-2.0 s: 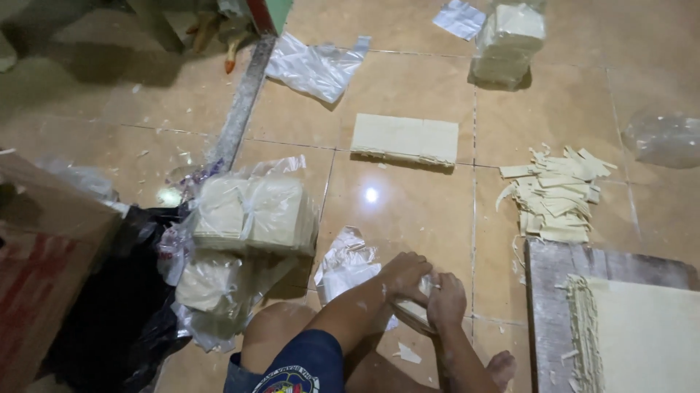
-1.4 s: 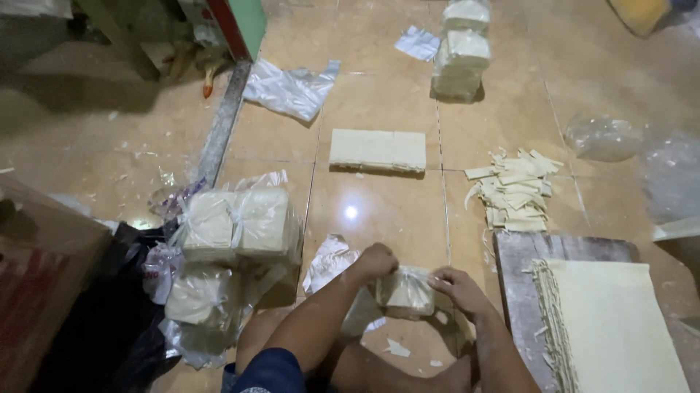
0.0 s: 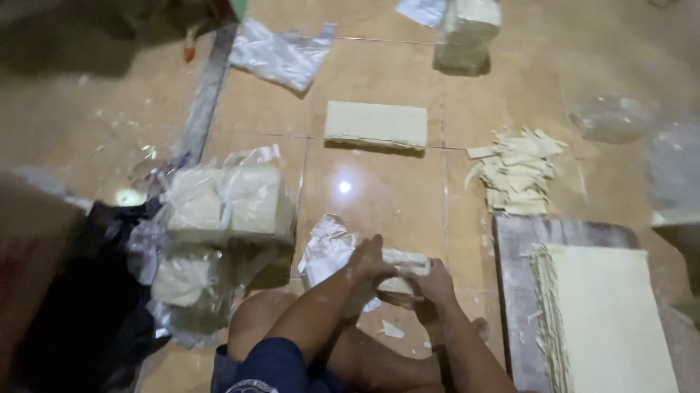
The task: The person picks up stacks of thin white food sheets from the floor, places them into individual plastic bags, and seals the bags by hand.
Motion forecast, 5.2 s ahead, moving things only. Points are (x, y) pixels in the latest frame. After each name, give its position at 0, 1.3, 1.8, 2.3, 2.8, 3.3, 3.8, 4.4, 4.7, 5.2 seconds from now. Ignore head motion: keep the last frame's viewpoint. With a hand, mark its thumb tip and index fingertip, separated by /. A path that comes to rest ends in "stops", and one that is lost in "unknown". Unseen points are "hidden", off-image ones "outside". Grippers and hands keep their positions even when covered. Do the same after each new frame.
bagged stack of white sheets: (401, 273) (201, 278) (185, 280) stops
clear plastic bag: (327, 250) (327, 250) (342, 266) (369, 276) (466, 309) (458, 280) (446, 299) (481, 340) (471, 343) (474, 349)
left hand: (399, 277)/(384, 253) (176, 288)/(150, 297) (221, 276)/(195, 253) (362, 289)/(362, 261) (442, 303)/(442, 296) (428, 261)/(430, 264) (406, 249)/(408, 253) (453, 328)/(454, 327) (447, 324)/(445, 319) (449, 330)/(453, 330)
right hand: (403, 276)/(422, 268) (353, 271)/(362, 269) (355, 290)/(356, 287) (373, 262)/(387, 275) (501, 307)/(518, 313) (528, 311)/(491, 309) (471, 311)/(469, 305) (465, 322)/(471, 321) (470, 326)/(480, 329) (452, 342)/(470, 352)

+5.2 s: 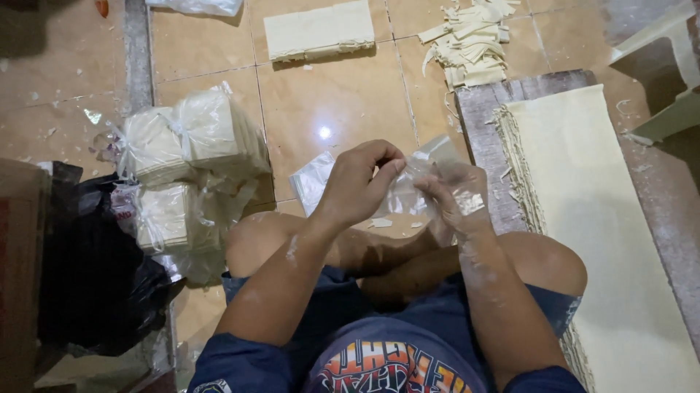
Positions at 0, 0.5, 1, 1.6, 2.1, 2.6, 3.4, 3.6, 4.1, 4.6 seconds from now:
square stack of white sheets: (287, 37) (287, 37) (287, 37) (287, 37) (284, 20) (277, 33) (318, 140) (346, 162) (412, 179) (360, 160)
clear plastic bag: (429, 183) (414, 186) (410, 188) (391, 189) (384, 156) (378, 121) (404, 149) (424, 170) (413, 182) (355, 164)
left hand: (397, 163)/(402, 165) (384, 157)/(385, 162) (387, 160)/(386, 160) (354, 153)/(358, 153) (281, 26)/(269, 24) (268, 10)/(260, 14) (294, 144)/(286, 122) (342, 183)/(305, 139) (394, 188)/(399, 162) (347, 136)/(321, 142)
right hand: (409, 186)/(427, 189) (408, 177)/(424, 193) (398, 168)/(412, 144) (424, 159)/(418, 139) (416, 150)/(424, 147) (415, 129)/(409, 142) (422, 114)/(426, 139) (437, 118)/(441, 148) (434, 158)/(437, 183) (374, 215)/(374, 235)

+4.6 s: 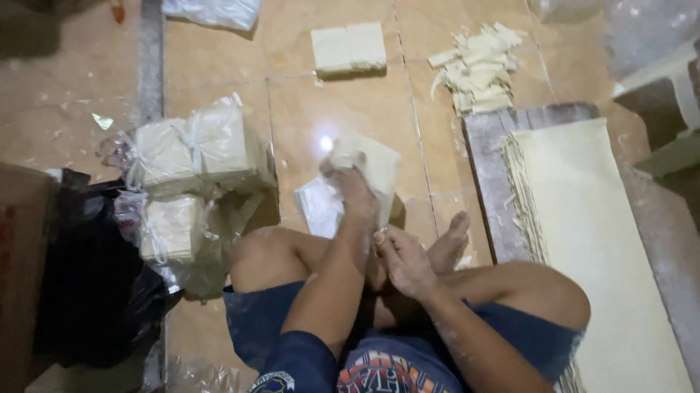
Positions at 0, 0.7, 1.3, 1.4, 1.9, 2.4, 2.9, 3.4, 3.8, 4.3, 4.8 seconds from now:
square stack of white sheets: (366, 175) (382, 194) (381, 210) (384, 211) (387, 223) (387, 211) (383, 195) (383, 200) (393, 195) stops
clear plastic bag: (364, 180) (384, 193) (383, 206) (385, 206) (387, 220) (387, 210) (383, 196) (383, 199) (393, 194) stops
left hand: (356, 151)/(329, 155) (354, 169)/(357, 173) (377, 186)/(394, 185) (387, 190)/(393, 187) (391, 197)/(388, 203) (395, 188)/(393, 195) (391, 211)/(388, 168) (365, 185)/(365, 179) (381, 173)/(386, 172) (389, 178)/(388, 178) (378, 173)/(373, 174)
right hand: (380, 232)/(379, 253) (417, 180)/(410, 187) (393, 179)/(386, 174) (392, 185)/(382, 161) (399, 199)/(398, 190) (407, 187)/(406, 183) (390, 186)/(392, 179) (420, 186)/(421, 178) (395, 176)/(392, 177) (396, 178)/(389, 163) (403, 177)/(402, 178)

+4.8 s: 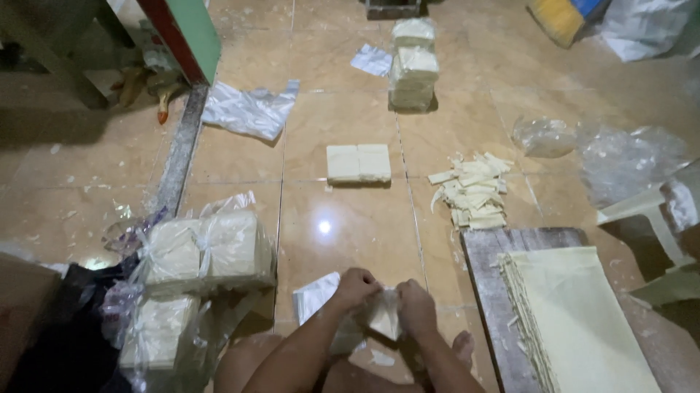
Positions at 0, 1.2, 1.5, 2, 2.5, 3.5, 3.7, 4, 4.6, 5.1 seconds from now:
square stack of white sheets: (384, 314) (168, 339) (145, 325) (121, 335) (134, 344) stops
clear plastic bag: (384, 312) (168, 339) (145, 325) (121, 335) (134, 344) stops
folded whitish plastic bags: (318, 300) (318, 300) (318, 300) (318, 300) (287, 323) (217, 367) outside outside outside outside
left hand: (374, 286)/(369, 287) (152, 342)/(140, 336) (129, 335)/(104, 343) (156, 343)/(115, 325) (224, 330)/(208, 304) (250, 311)/(251, 293) (280, 338)/(284, 326) (305, 325)/(312, 329) (381, 378)/(371, 329) (374, 358)/(376, 356)
right hand: (399, 292)/(399, 293) (262, 296)/(269, 273) (314, 295)/(326, 285) (319, 333)/(325, 311) (328, 313)/(333, 313) (339, 311)/(336, 297) (374, 307)/(342, 313) (392, 354)/(374, 348) (401, 337)/(406, 343) (377, 368)/(399, 375)

